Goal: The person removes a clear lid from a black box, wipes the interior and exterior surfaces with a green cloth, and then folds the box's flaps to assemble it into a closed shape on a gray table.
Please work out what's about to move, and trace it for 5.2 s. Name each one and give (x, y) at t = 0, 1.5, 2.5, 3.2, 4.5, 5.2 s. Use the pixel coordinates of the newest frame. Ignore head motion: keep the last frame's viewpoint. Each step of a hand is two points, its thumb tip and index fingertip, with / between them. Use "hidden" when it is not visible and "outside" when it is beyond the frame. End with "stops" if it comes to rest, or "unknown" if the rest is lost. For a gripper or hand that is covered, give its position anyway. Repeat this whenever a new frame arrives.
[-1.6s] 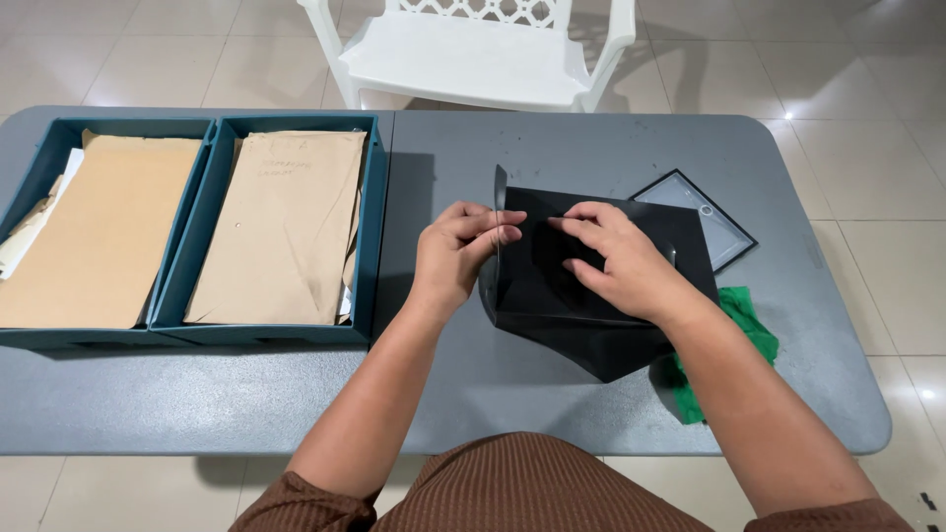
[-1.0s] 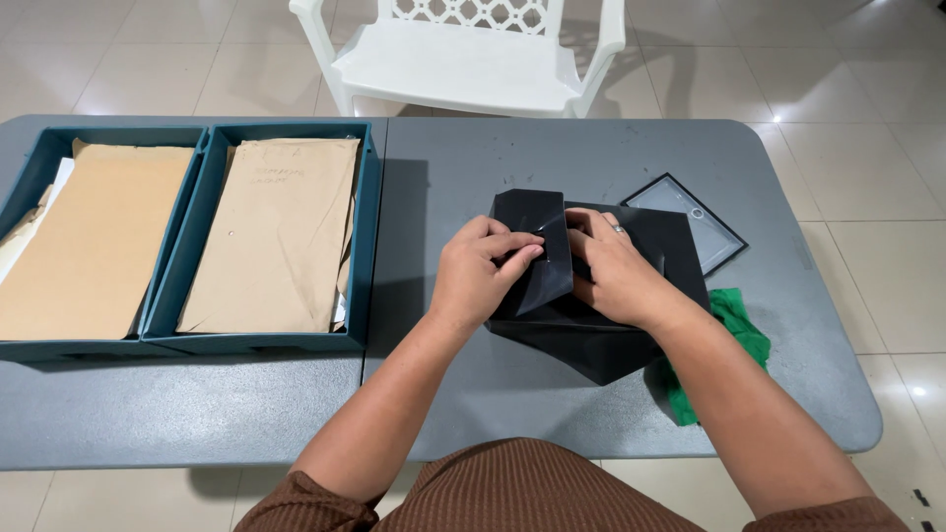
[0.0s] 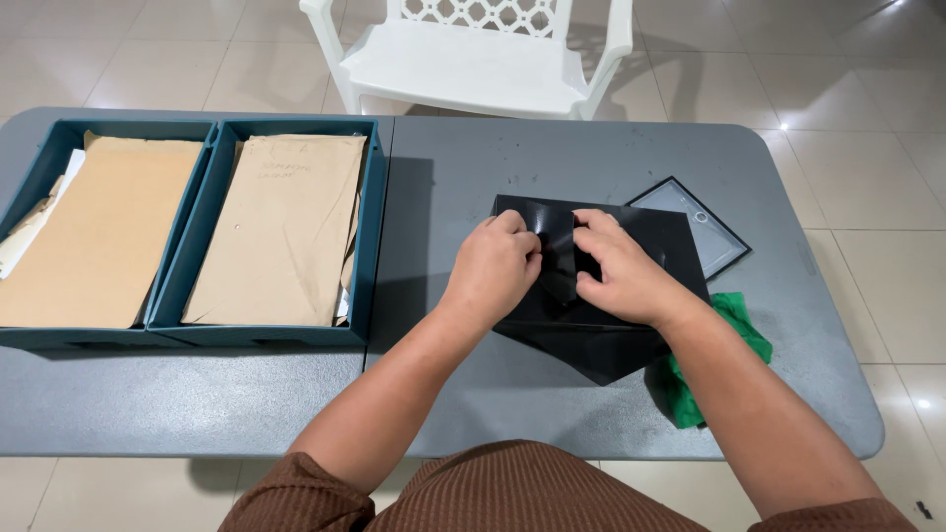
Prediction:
black plastic folding box: (594, 278) (598, 289) (562, 255) (570, 284) (576, 267) (586, 279)
left hand: (537, 251)/(534, 250) (548, 279)/(546, 273) (509, 218)/(500, 180) (508, 237)/(483, 194) (513, 253)/(515, 230) (523, 249)/(516, 246)
right hand: (579, 279)/(561, 245) (570, 270)/(592, 269) (618, 272)/(637, 203) (653, 298)/(655, 253) (595, 307)/(576, 278) (593, 334)/(580, 288)

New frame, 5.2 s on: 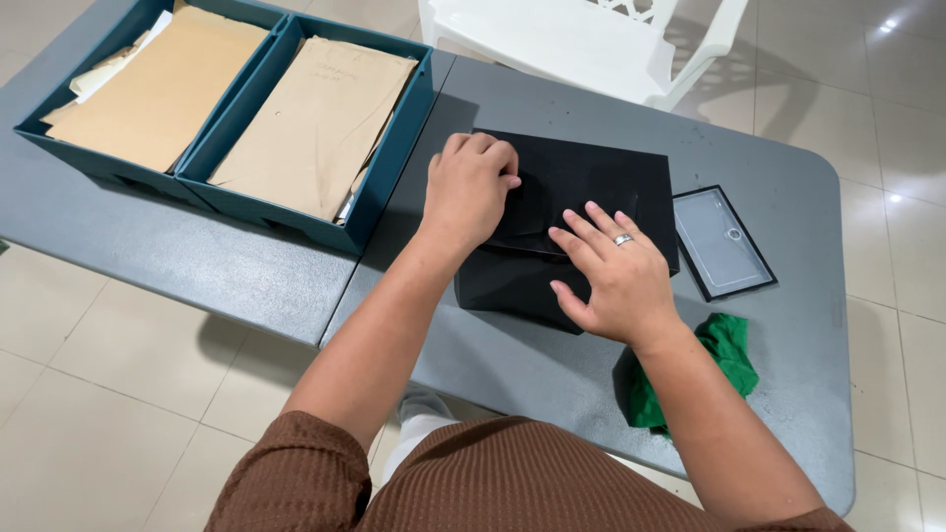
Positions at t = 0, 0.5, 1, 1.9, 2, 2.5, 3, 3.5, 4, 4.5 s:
black plastic folding box: (566, 225) (568, 231) (570, 223) (578, 243) (578, 243) (576, 244) (580, 246) (582, 243) (583, 240) (583, 258)
left hand: (514, 180)/(508, 174) (525, 167)/(513, 160) (529, 178)/(524, 158) (529, 189)/(510, 144) (528, 191)/(511, 148) (524, 189)/(507, 145) (528, 189)/(510, 146) (536, 190)/(518, 136) (529, 189)/(491, 125) (530, 229)/(472, 157)
right hand: (557, 281)/(556, 230) (584, 241)/(592, 203) (586, 240)/(559, 222) (603, 188)/(610, 132) (595, 203)/(603, 152) (637, 195)/(642, 149) (635, 211)/(637, 171) (638, 208)/(649, 160) (636, 209)/(689, 147) (641, 253)/(671, 203)

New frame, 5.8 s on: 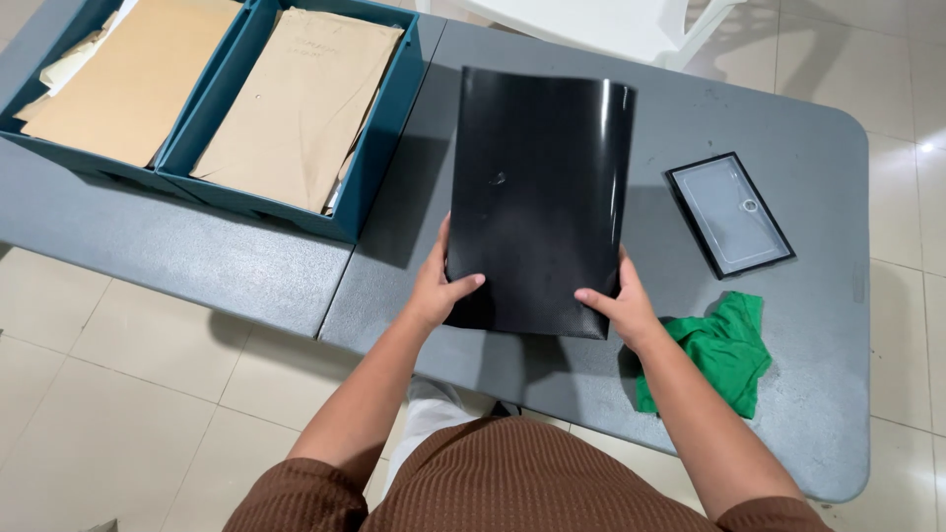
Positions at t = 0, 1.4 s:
black plastic folding box: (538, 204) (552, 219)
left hand: (479, 279)/(453, 215) (499, 245)/(485, 209)
right hand: (577, 292)/(600, 240) (601, 298)/(647, 247)

